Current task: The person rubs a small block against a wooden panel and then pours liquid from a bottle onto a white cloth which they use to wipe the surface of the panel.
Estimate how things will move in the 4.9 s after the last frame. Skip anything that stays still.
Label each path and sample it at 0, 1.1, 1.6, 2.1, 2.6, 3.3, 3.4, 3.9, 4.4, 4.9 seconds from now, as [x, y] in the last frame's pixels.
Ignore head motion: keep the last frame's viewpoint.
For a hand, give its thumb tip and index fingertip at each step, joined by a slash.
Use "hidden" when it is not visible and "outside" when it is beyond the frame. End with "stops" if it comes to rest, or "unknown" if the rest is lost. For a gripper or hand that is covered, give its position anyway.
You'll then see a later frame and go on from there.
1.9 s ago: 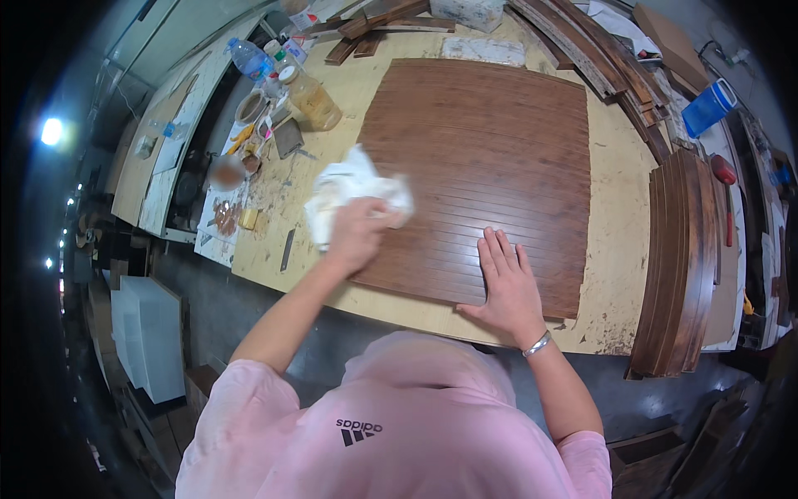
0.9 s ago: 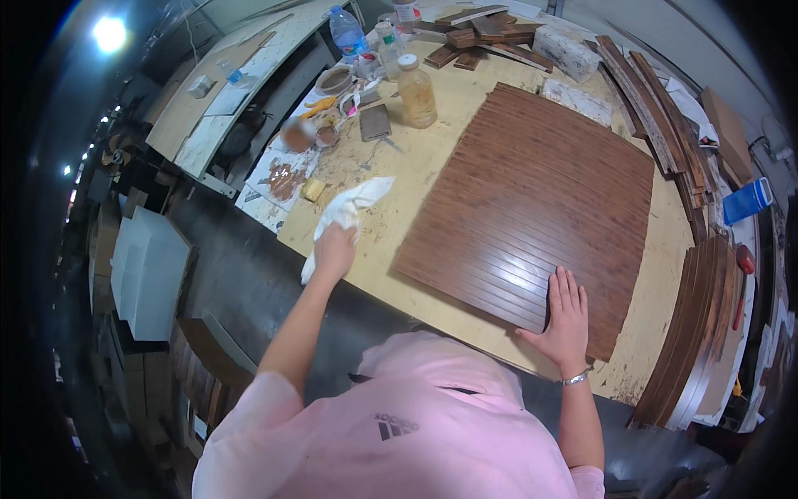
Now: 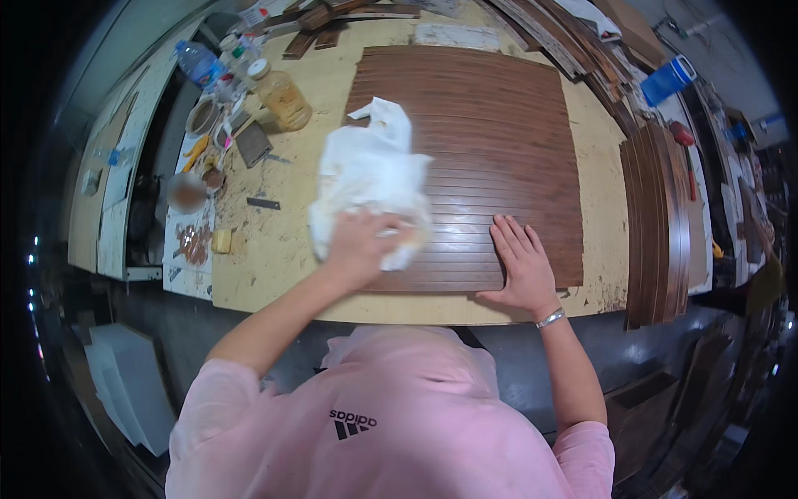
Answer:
stained white cloth: [370, 181] [365, 190] [394, 175] [289, 228] [269, 220] [277, 203] [281, 200] [283, 202] [280, 201] [266, 212]
white-capped bottle of yellow liquid: [282, 97] [282, 97] [282, 97] [282, 97] [282, 97] [277, 99] [269, 107] [302, 92] [315, 92] [291, 117]
left hand: [401, 257]/[422, 241] [347, 201]/[353, 202] [328, 196]/[334, 195] [281, 175]/[291, 180] [232, 226]/[250, 196] [256, 173]/[271, 164] [258, 171]/[272, 162] [254, 173]/[269, 162] [249, 175]/[266, 165] [284, 208]/[301, 197]
right hand: [481, 290]/[493, 225] [417, 219]/[409, 191] [445, 106]/[442, 108] [310, 199]/[293, 175] [259, 173]/[267, 178] [273, 98]/[284, 82] [266, 108]/[272, 91] [277, 142]/[277, 134] [285, 144]/[291, 134] [270, 106]/[279, 97]

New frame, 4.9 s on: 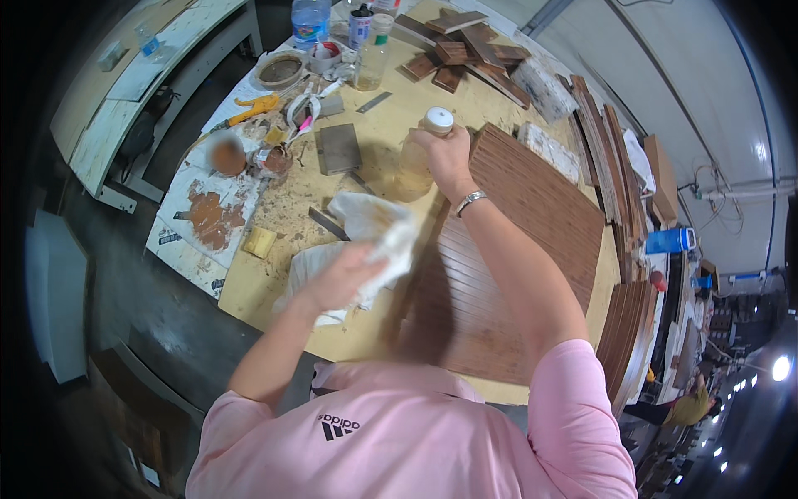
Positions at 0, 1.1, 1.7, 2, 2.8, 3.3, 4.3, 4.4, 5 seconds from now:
stained white cloth: [358, 249] [470, 279] [507, 254] [514, 257] [502, 233] [458, 187] [492, 288] [492, 267] [479, 310]
white-capped bottle of yellow liquid: [418, 158] [429, 175] stops
left hand: [390, 261]/[403, 254] [516, 345]/[536, 322] [543, 315]/[554, 298] [538, 319]/[553, 307] [521, 294]/[537, 279] [477, 256]/[485, 232] [499, 358]/[520, 344] [489, 333]/[505, 314] [487, 393]/[517, 379]
right hand: [407, 134]/[416, 129] [564, 315]/[580, 304] [565, 320]/[578, 308] [564, 321]/[578, 309] [565, 320]/[580, 309] [565, 316]/[578, 305] [566, 317]/[580, 306] [566, 317]/[580, 306] [518, 380]/[553, 343]

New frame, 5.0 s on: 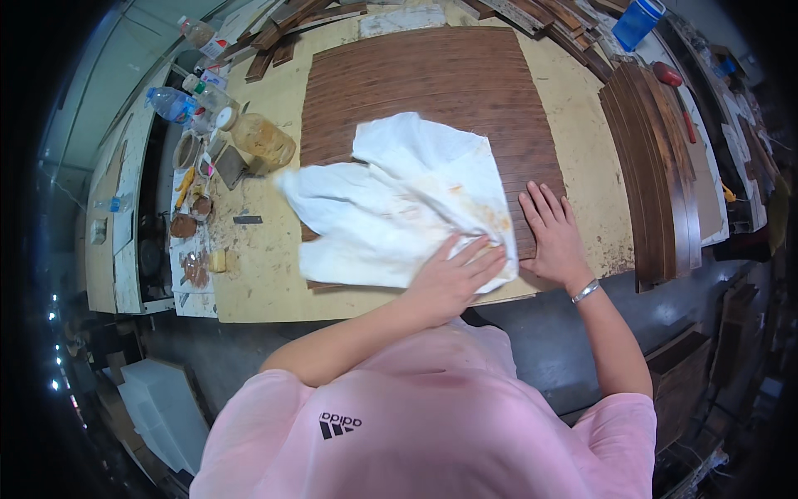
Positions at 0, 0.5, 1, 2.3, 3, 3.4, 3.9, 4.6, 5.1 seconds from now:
stained white cloth: [401, 206] [417, 196] [460, 190] [475, 155] [475, 152] [468, 162] [468, 162] [370, 158] [436, 159]
left hand: [467, 293]/[493, 261] [456, 277]/[493, 253] [525, 255]/[564, 236] [534, 209]/[552, 184] [497, 209]/[509, 178] [274, 251]/[297, 237] [408, 198]/[410, 173] [451, 168]/[457, 144] [518, 196]/[538, 186]
right hand: [517, 261]/[524, 194] [518, 258]/[527, 193] [530, 256]/[549, 207] [523, 260]/[552, 205] [536, 254]/[556, 203] [573, 217]/[557, 200] [568, 218]/[561, 202] [560, 216]/[557, 196] [548, 206]/[551, 183]

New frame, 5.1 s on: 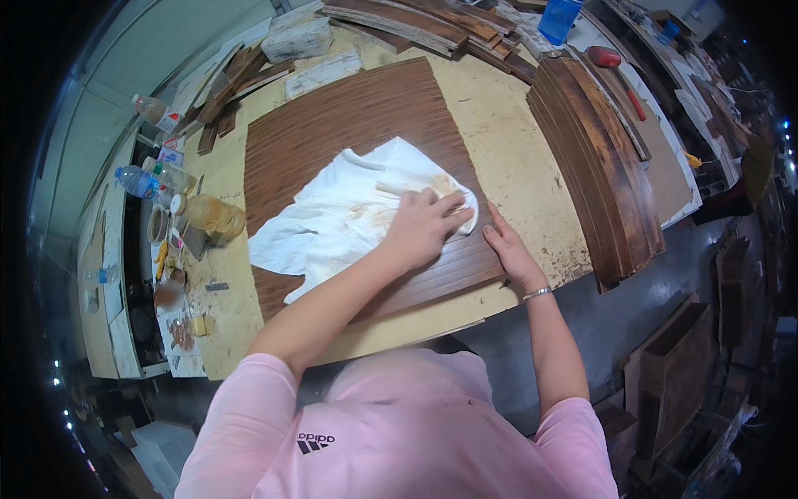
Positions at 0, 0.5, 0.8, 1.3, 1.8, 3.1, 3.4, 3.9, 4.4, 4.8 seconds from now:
stained white cloth: [355, 212] [385, 198] [386, 196] [368, 213] [293, 278] [219, 316] [209, 313] [222, 306] [220, 304] [182, 329]
white-capped bottle of yellow liquid: [211, 216] [211, 216] [211, 216] [211, 216] [211, 216] [211, 216] [223, 205] [207, 242] [203, 224] [200, 227]
left hand: [447, 228]/[467, 213] [454, 214]/[480, 206] [447, 219]/[474, 209] [429, 240]/[449, 222] [294, 313]/[298, 286] [218, 311]/[225, 309] [198, 304]/[202, 294] [205, 294]/[207, 283] [207, 296]/[210, 285] [170, 328]/[172, 311]
right hand: [483, 229]/[487, 205] [476, 233]/[479, 207] [471, 234]/[476, 207] [476, 235]/[479, 206] [417, 255]/[402, 202] [212, 254]/[214, 253] [231, 218]/[229, 178] [218, 240]/[198, 239] [216, 235]/[204, 238] [217, 232]/[199, 212]

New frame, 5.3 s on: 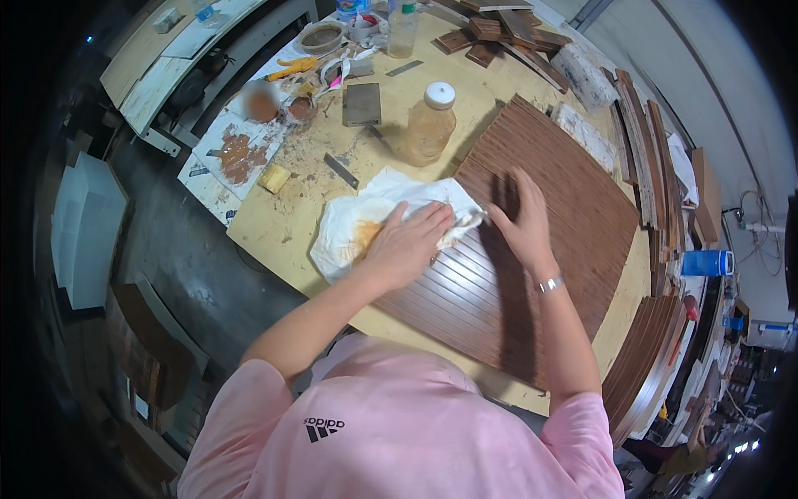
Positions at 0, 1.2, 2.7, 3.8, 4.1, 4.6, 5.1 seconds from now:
stained white cloth: [378, 218] [399, 195] [427, 206] [376, 240] [377, 234] [361, 228] [369, 252]
left hand: [426, 257]/[445, 225] [448, 218]/[465, 189] [466, 247]/[486, 226] [385, 309]/[401, 279] [375, 296]/[385, 270] [346, 290]/[359, 268] [377, 326]/[390, 303]
right hand: [489, 211]/[515, 171] [471, 356]/[503, 312] stops

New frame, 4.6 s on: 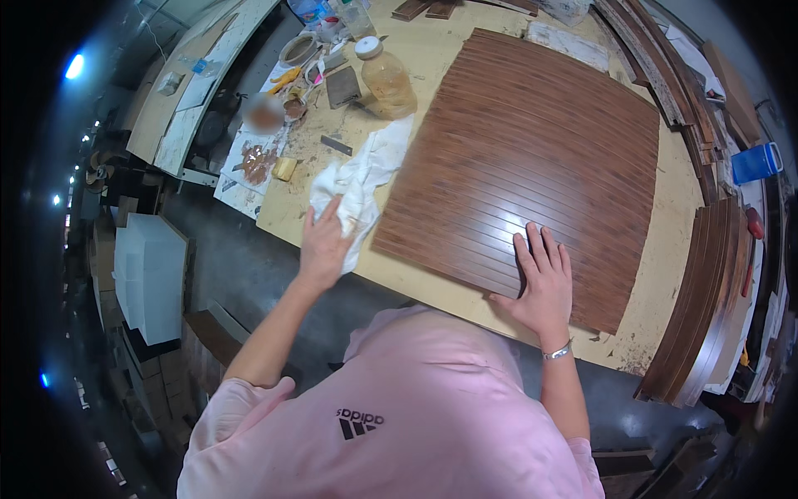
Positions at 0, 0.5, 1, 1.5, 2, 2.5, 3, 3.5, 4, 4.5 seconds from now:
stained white cloth: [358, 187] [368, 207] [366, 198] [394, 207] [382, 196] [365, 179] [379, 179] [432, 198] [464, 197] [482, 187]
left hand: [357, 248]/[365, 224] [392, 278]/[398, 251] [368, 257]/[390, 242] [402, 270]/[433, 273] [398, 256]/[417, 255] [359, 148]/[382, 156] [344, 200]/[366, 182] [362, 199]/[377, 187] [396, 208]/[399, 199] [388, 179]/[387, 174]
right hand: [499, 295]/[518, 235] [501, 295]/[518, 236] [514, 263]/[548, 228] [553, 269]/[576, 246] [558, 270]/[580, 249] [404, 175]/[407, 167] [501, 137]/[499, 129] [671, 220]/[674, 213] [567, 202]/[566, 195] [442, 200]/[447, 199]

